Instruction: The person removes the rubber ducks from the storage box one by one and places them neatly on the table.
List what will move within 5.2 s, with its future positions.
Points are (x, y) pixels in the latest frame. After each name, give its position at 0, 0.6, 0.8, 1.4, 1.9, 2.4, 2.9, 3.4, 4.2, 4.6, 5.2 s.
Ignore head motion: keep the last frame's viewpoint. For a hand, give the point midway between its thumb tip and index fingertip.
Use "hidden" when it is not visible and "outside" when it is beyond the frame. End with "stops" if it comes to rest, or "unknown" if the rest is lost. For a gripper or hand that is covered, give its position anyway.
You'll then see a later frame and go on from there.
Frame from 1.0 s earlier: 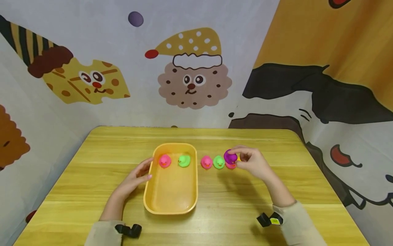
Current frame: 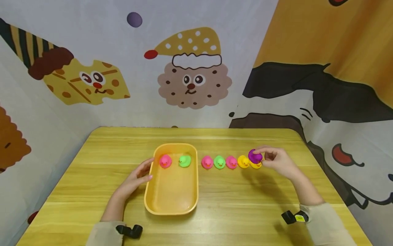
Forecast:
purple rubber duck: (255, 156) (264, 157) (266, 157) (269, 159) (269, 161) stops
right hand: (260, 159) (268, 159) (270, 159) (273, 159) (273, 162) (272, 162) (272, 163) (274, 159) (259, 155) (246, 153) (226, 156)

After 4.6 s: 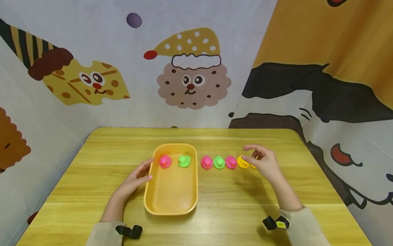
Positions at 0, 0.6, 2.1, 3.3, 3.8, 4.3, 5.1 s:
right hand: (245, 153) (226, 156) (190, 158) (183, 159) (181, 160) (182, 161) (184, 157)

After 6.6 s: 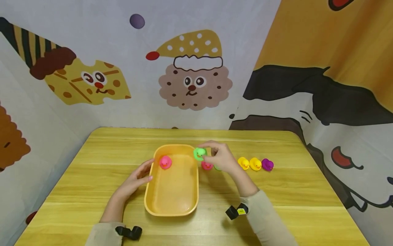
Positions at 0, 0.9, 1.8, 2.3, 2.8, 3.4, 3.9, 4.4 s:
green rubber duck: (200, 154) (221, 157) (247, 156) (259, 158) (268, 158) (278, 159) (281, 161) (281, 163)
right hand: (202, 153) (225, 157) (252, 159) (263, 159) (273, 160) (282, 160) (285, 162) (285, 164)

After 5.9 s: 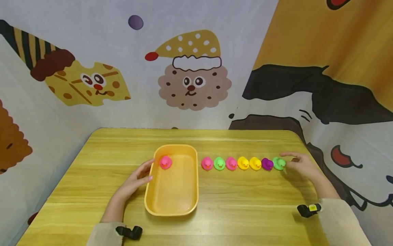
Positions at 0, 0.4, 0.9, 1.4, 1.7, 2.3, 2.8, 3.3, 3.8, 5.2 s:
right hand: (286, 160) (283, 154) (268, 150) (249, 149) (234, 151) (207, 155) (189, 160) (174, 164) (167, 163) (163, 163)

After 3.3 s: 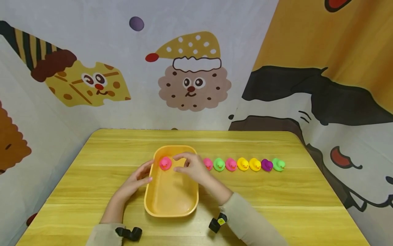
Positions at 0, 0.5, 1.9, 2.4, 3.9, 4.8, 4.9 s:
pink rubber duck: (165, 163) (165, 163) (165, 164) (166, 164) (180, 159) (206, 157) (209, 156)
right hand: (174, 164) (167, 164) (162, 164) (163, 164) (179, 159) (208, 158) (213, 157)

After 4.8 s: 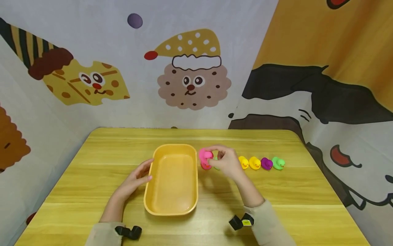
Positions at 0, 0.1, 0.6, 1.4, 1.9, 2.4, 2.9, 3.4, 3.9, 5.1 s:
pink rubber duck: (206, 156) (209, 155) (227, 154) (252, 155) (265, 156) (276, 156) (284, 156) (290, 157) (292, 160) (290, 162)
right hand: (208, 157) (213, 157) (231, 155) (256, 156) (269, 156) (281, 156) (289, 155) (295, 156) (296, 158) (294, 161)

